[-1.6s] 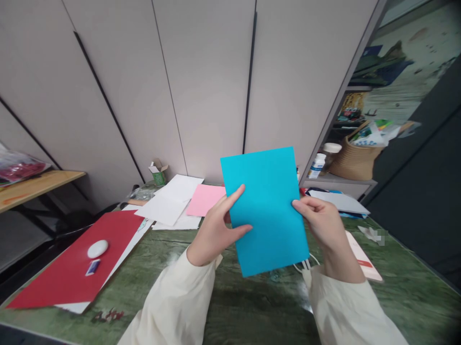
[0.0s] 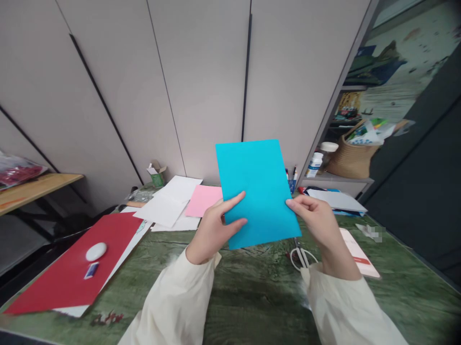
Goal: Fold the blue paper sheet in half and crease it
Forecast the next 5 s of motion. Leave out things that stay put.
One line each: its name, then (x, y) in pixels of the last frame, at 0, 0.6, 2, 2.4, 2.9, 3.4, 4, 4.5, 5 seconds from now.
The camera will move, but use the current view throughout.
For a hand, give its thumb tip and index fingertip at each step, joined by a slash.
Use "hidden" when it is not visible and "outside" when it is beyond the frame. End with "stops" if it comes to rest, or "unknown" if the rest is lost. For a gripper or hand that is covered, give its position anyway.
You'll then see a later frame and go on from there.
blue paper sheet: (258, 193) (256, 188) (256, 204) (262, 218) (263, 215) (252, 255) (252, 245) (254, 242) (255, 234)
left hand: (245, 218)/(244, 193) (247, 221)/(250, 207) (231, 202)/(225, 180) (249, 226)/(249, 198) (243, 228)/(258, 202) (264, 246)/(273, 216) (259, 229)/(264, 212) (257, 225)/(262, 208) (254, 217)/(255, 203)
right hand: (287, 202)/(290, 210) (288, 202)/(290, 211) (287, 205)/(289, 215) (283, 208)/(283, 218) (281, 208)/(270, 207) (269, 230)/(278, 242) (266, 223)/(262, 228) (268, 218)/(268, 226) (272, 213)/(273, 223)

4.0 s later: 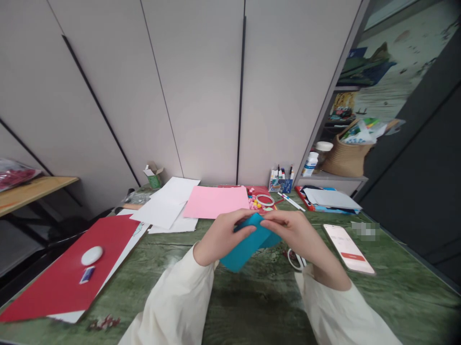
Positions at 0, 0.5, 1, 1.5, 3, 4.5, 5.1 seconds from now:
blue paper sheet: (249, 244) (250, 242) (252, 234) (252, 214) (250, 222) (248, 229) (251, 229)
left hand: (255, 229)/(261, 212) (254, 225)/(258, 208) (250, 217)/(251, 203) unknown
right hand: (262, 222)/(259, 228) (264, 217)/(264, 225) (268, 213)/(269, 223) (286, 200)/(289, 204) (254, 220)/(252, 212) (257, 212)/(260, 210) (259, 212)/(260, 212)

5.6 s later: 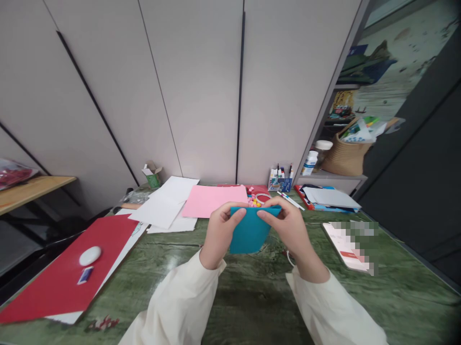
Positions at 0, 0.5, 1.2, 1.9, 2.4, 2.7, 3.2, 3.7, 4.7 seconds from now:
left hand: (245, 210)/(247, 207) (238, 206)/(241, 204) (245, 211)/(249, 208) (245, 211)/(248, 207) (244, 211)/(248, 208) (240, 207)/(248, 205) (240, 208)/(248, 207) (240, 207)/(242, 204) (237, 207)/(236, 210)
right hand: (260, 211)/(263, 211) (268, 208)/(265, 204) (264, 210)/(264, 209) (265, 209)/(264, 209) (265, 209)/(263, 209) (266, 208)/(265, 208) (266, 207)/(266, 209) (270, 206)/(269, 206) (268, 209)/(266, 210)

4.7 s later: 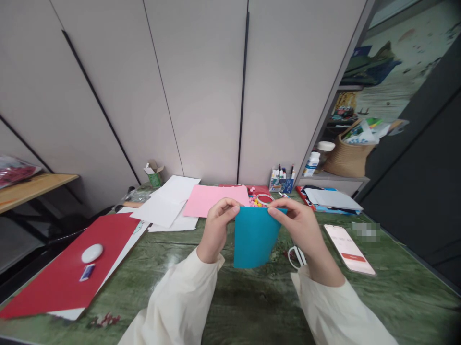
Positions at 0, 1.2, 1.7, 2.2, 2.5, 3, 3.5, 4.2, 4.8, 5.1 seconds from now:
blue paper sheet: (256, 237) (251, 248) (256, 243) (259, 240) (256, 244) (254, 237) (253, 249) (256, 248) stops
left hand: (239, 207)/(239, 210) (257, 220)/(255, 221) (256, 217)/(253, 220) (256, 220)/(256, 219) (254, 219)/(252, 222) (247, 215)/(246, 218) (249, 215)/(247, 218) (247, 212)/(245, 214) (249, 216)/(247, 218) (249, 217)/(248, 219)
right hand: (270, 209)/(268, 211) (259, 222)/(258, 226) (262, 220)/(261, 224) (268, 220)/(269, 224) (266, 219)/(268, 222) (272, 216)/(276, 215) (279, 216)/(282, 220) (272, 210)/(273, 210) (273, 213)/(279, 217) (274, 214)/(279, 218)

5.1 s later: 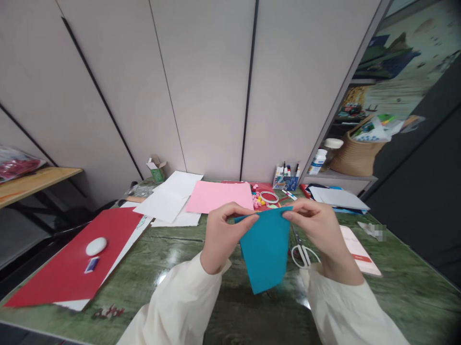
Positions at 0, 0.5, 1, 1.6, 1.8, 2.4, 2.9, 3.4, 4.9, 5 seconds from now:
blue paper sheet: (265, 248) (266, 249) (266, 248) (262, 248) (260, 243) (256, 238) (254, 228) (253, 226) (257, 232) (259, 230)
left hand: (257, 216)/(255, 217) (255, 212)/(254, 216) (255, 212)/(254, 215) (250, 208)/(249, 212) (246, 203)/(245, 208) (238, 199)/(238, 203) (231, 194)/(232, 198) (232, 193)/(233, 198) (237, 197)/(237, 194) (236, 196)/(235, 191)
right hand: (282, 213)/(288, 216) (281, 212)/(287, 215) (281, 212)/(287, 215) (277, 212)/(282, 214) (273, 210)/(278, 216) (267, 213)/(274, 218) (264, 214)/(272, 220) (266, 215)/(270, 219) (265, 214)/(277, 224) (265, 215)/(272, 225)

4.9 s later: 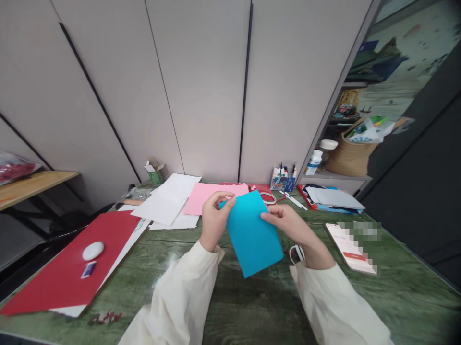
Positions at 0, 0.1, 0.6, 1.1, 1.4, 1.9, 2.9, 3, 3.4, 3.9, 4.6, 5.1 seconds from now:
blue paper sheet: (254, 233) (256, 230) (257, 227) (260, 213) (260, 213) (260, 206) (255, 197) (254, 197) (250, 196) (245, 191) (258, 209) (247, 243)
left hand: (234, 198)/(234, 196) (233, 197)/(232, 193) (229, 193)/(234, 183) (249, 217)/(248, 194) (249, 217)/(247, 192) (248, 213)/(250, 196) (250, 216)/(244, 185) (251, 216)/(244, 184) (248, 211)/(243, 185) (243, 208)/(237, 182) (238, 201)/(230, 178) (245, 207)/(237, 215)
right hand: (262, 215)/(273, 225) (262, 216)/(269, 226) (265, 212)/(268, 221) (275, 204)/(284, 217) (276, 203)/(286, 216) (278, 202)/(286, 214) (276, 203)/(276, 217) (276, 203)/(275, 216) (272, 204)/(269, 217) (268, 205)/(269, 218) (272, 203)/(273, 215) (247, 224)/(251, 236)

